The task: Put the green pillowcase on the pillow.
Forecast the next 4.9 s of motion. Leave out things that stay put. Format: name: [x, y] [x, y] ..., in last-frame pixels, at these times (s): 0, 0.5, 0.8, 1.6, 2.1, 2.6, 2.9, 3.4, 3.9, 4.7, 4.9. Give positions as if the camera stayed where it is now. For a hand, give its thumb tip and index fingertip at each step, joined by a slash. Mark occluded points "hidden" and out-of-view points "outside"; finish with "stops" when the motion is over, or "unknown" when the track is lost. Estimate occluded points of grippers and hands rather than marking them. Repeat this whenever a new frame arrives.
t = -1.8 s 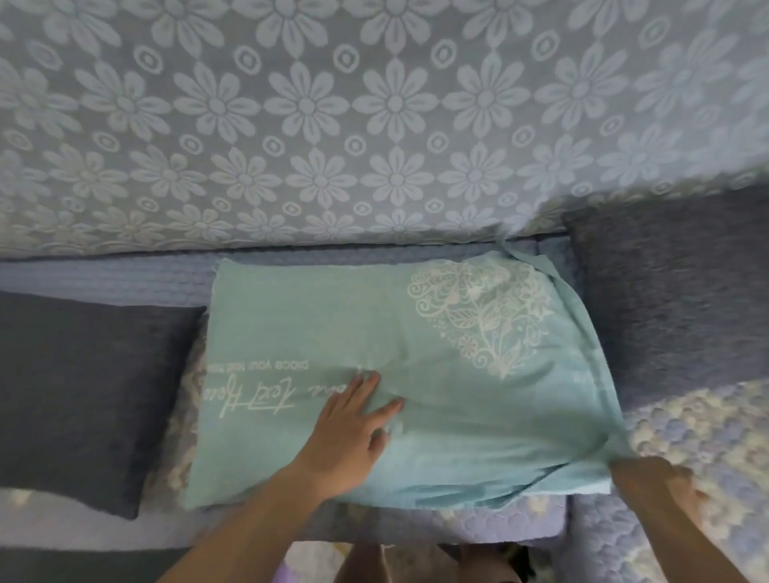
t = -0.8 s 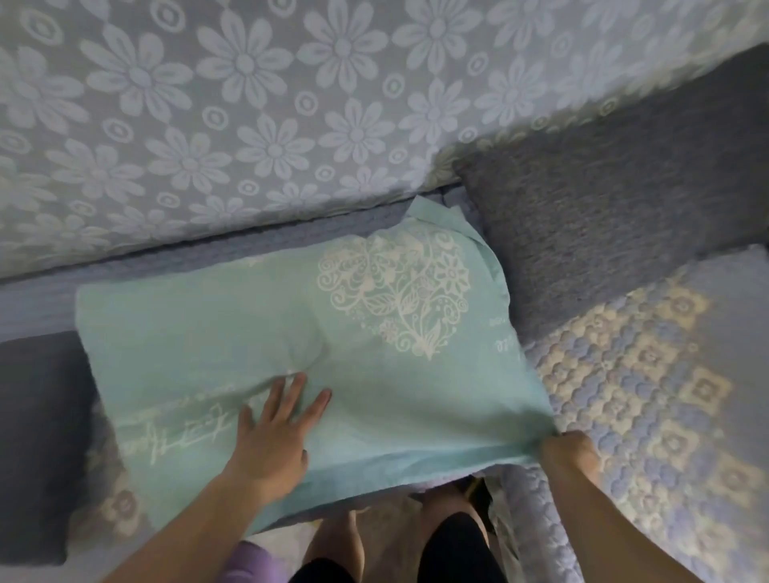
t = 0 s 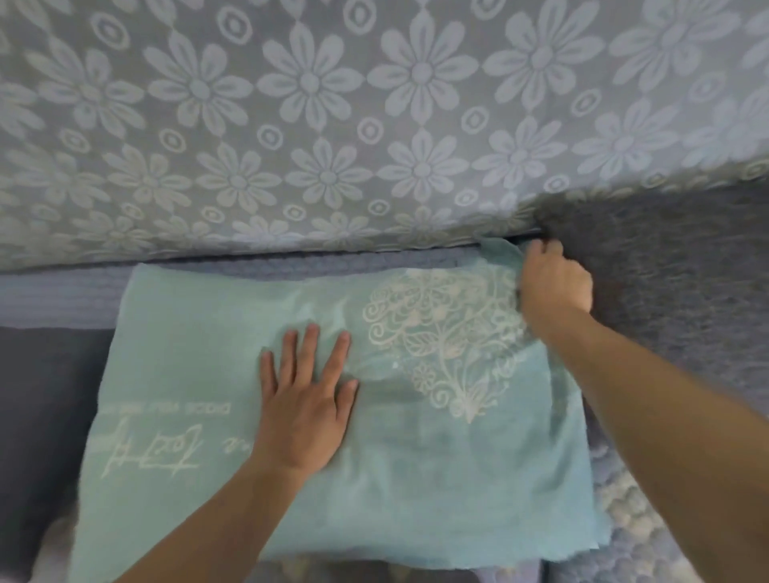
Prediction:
green pillowcase with white print: [342, 415] [334, 418] [354, 411] [298, 448] [244, 401] [248, 426] [275, 383] [311, 449] [278, 416] [265, 386] [288, 382]
white pillow: hidden hidden hidden hidden [449, 385] [452, 401] [460, 409] [492, 405] [469, 412] [470, 413] [485, 428]
left hand: [349, 383]/[341, 341] [301, 380]/[286, 340] [294, 364]/[282, 326] [219, 324]/[206, 336] outside [404, 494]/[427, 481] [402, 408]/[388, 405] [424, 375]/[439, 376] [420, 421]/[414, 431] [414, 314]/[409, 321] [439, 329]/[437, 339]
right hand: [543, 275]/[548, 253] [451, 322]/[475, 294] [426, 342]/[451, 313] [415, 297]/[448, 321] outside [522, 443]/[557, 424] [394, 521]/[393, 481] [484, 510]/[485, 516] [507, 385]/[542, 349] [507, 332]/[523, 312] [456, 335]/[476, 308]

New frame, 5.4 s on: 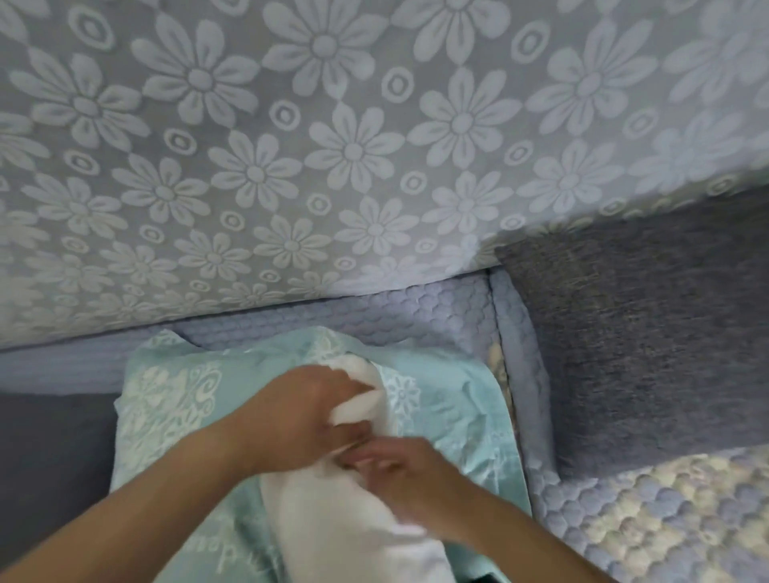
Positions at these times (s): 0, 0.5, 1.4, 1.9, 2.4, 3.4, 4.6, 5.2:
green pillowcase with white print: [258, 379] [238, 429] [251, 405] [246, 403] [230, 424] outside outside outside
white pillow: [342, 499] [358, 502] [324, 520] [284, 543] outside outside outside outside
left hand: [374, 421]/[373, 397] [366, 411]/[339, 425] [275, 469]/[293, 470] [211, 499]/[233, 490] [173, 554]/[209, 532] outside outside outside
right hand: [361, 464]/[343, 458] [372, 374]/[382, 356] [350, 389]/[385, 364] [358, 427]/[369, 370] [406, 419]/[402, 396] outside outside outside

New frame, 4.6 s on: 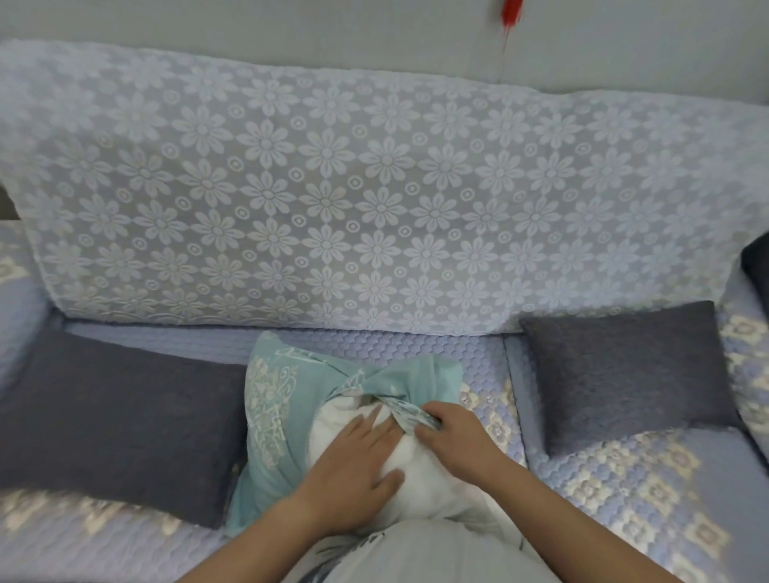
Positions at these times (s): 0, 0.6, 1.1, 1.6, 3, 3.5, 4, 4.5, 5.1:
green pillowcase with white print: [318, 391] [313, 406] [324, 410] [337, 408] [332, 429] [417, 309] [399, 319] [352, 316] [345, 290]
white pillow: [408, 475] [423, 479] [435, 443] [439, 446] [380, 395] [419, 460] [404, 441] [359, 444] [356, 402]
left hand: [403, 469]/[402, 417] [420, 438]/[415, 417] [432, 467]/[427, 412] [430, 462]/[428, 417] [430, 402]/[413, 400] [438, 407]/[426, 360] [414, 364]/[384, 363] [408, 419]/[367, 390] [390, 329]/[369, 336]
right hand: [416, 425]/[417, 431] [422, 428]/[428, 436] [422, 399]/[424, 387] [454, 429]/[458, 412] [405, 385]/[415, 371] [434, 410]/[406, 383] [450, 511]/[455, 403] [425, 426]/[438, 400] [370, 430]/[370, 366]

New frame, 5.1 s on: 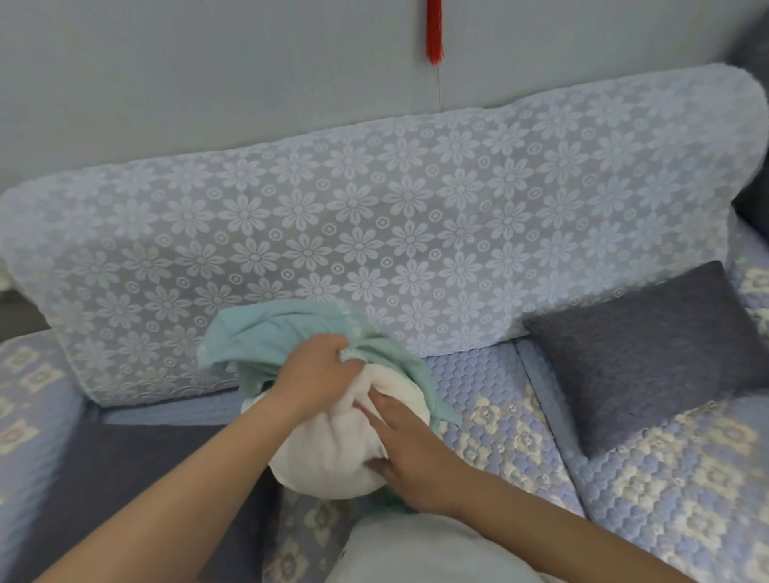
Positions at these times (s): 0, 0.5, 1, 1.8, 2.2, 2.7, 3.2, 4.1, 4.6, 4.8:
green pillowcase with white print: [312, 331] [324, 350] [313, 349] [328, 332] [338, 341] [337, 352] [305, 349] [303, 426] [311, 427] [316, 433]
white pillow: [342, 433] [338, 426] [341, 441] [360, 422] [380, 413] [350, 403] [359, 413] [330, 487] [348, 479] [348, 479]
left hand: [362, 357]/[341, 368] [311, 414]/[323, 401] [364, 399]/[325, 397] [363, 358]/[359, 351] [378, 375]/[366, 367] [325, 357]/[315, 340] [351, 364]/[343, 363] [303, 344]/[283, 356] [306, 335]/[312, 347] [320, 361]/[307, 332]
right hand: [363, 459]/[352, 396] [362, 416]/[345, 391] [388, 388]/[386, 362] [379, 379]/[397, 365] [416, 350]/[421, 343] [379, 382]/[374, 370] [399, 358]/[392, 374] [349, 447]/[341, 412] [370, 368]/[357, 366] [375, 358]/[347, 354]

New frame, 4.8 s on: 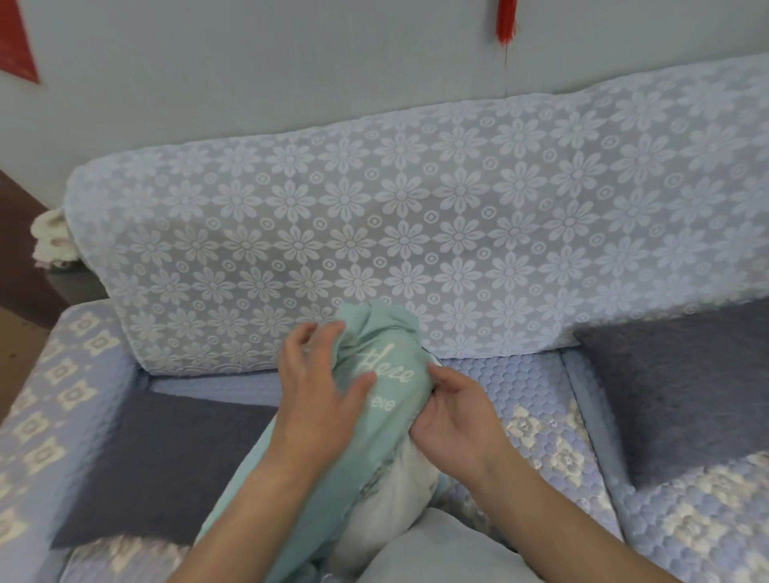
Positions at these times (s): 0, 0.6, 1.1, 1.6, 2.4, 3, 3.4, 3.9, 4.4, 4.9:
green pillowcase with white print: [354, 445] [285, 426] [283, 450] [313, 483] [348, 486] [353, 437] [359, 430] [364, 395] [369, 392] [396, 362]
white pillow: [384, 499] [383, 471] [386, 482] [403, 523] [394, 548] [356, 542] [338, 531] [318, 455] [341, 461] [371, 420]
left hand: [363, 369]/[352, 338] [347, 449]/[358, 451] [360, 473]/[355, 485] [385, 524]/[365, 539] [352, 400]/[343, 417] [328, 336]/[326, 339] [345, 325]/[344, 316] [437, 438]/[432, 445] [424, 519]/[442, 503] [355, 512]/[365, 499]
right hand: [420, 370]/[390, 362] [385, 380]/[357, 384] [382, 358]/[351, 359] [400, 348]/[360, 360] [388, 392]/[367, 388] [450, 512]/[428, 502] [441, 416]/[450, 405] [479, 419]/[472, 409] [375, 454]/[371, 433] [411, 384]/[409, 392]

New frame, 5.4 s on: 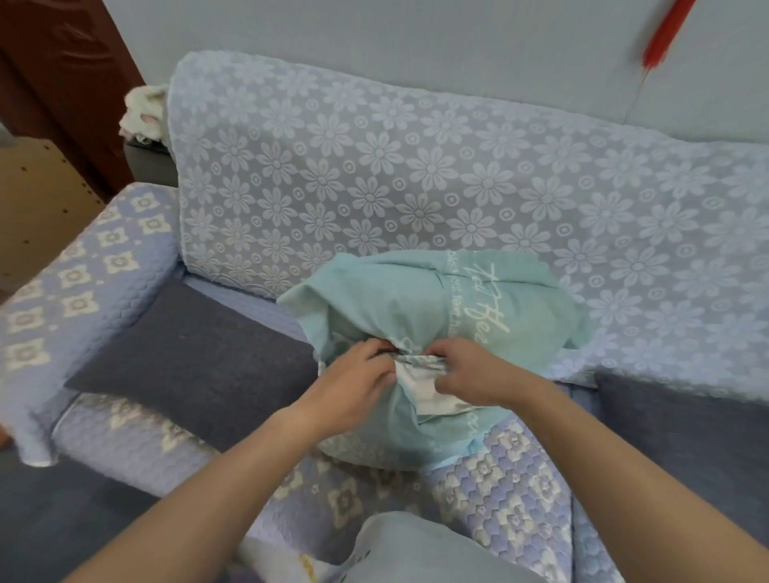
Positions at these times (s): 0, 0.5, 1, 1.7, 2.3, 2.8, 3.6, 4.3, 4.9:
green pillowcase with white print: [427, 343] [437, 338] [431, 341] [409, 334] [432, 344] [419, 360] [402, 367] [411, 372] [412, 378]
left hand: [395, 373]/[395, 376] [425, 409]/[422, 376] [388, 342]/[398, 330] [366, 349]/[357, 353] [353, 399]/[362, 383] [329, 387]/[335, 388] [340, 383]/[327, 378] [349, 423]/[321, 420] [320, 402]/[316, 402]
right hand: [439, 382]/[425, 374] [394, 394]/[398, 388] [421, 391]/[426, 375] [479, 395]/[487, 397] [505, 400]/[501, 406] [501, 372]/[492, 383] [507, 394]/[504, 390] [512, 426]/[512, 416] [565, 341]/[553, 367]

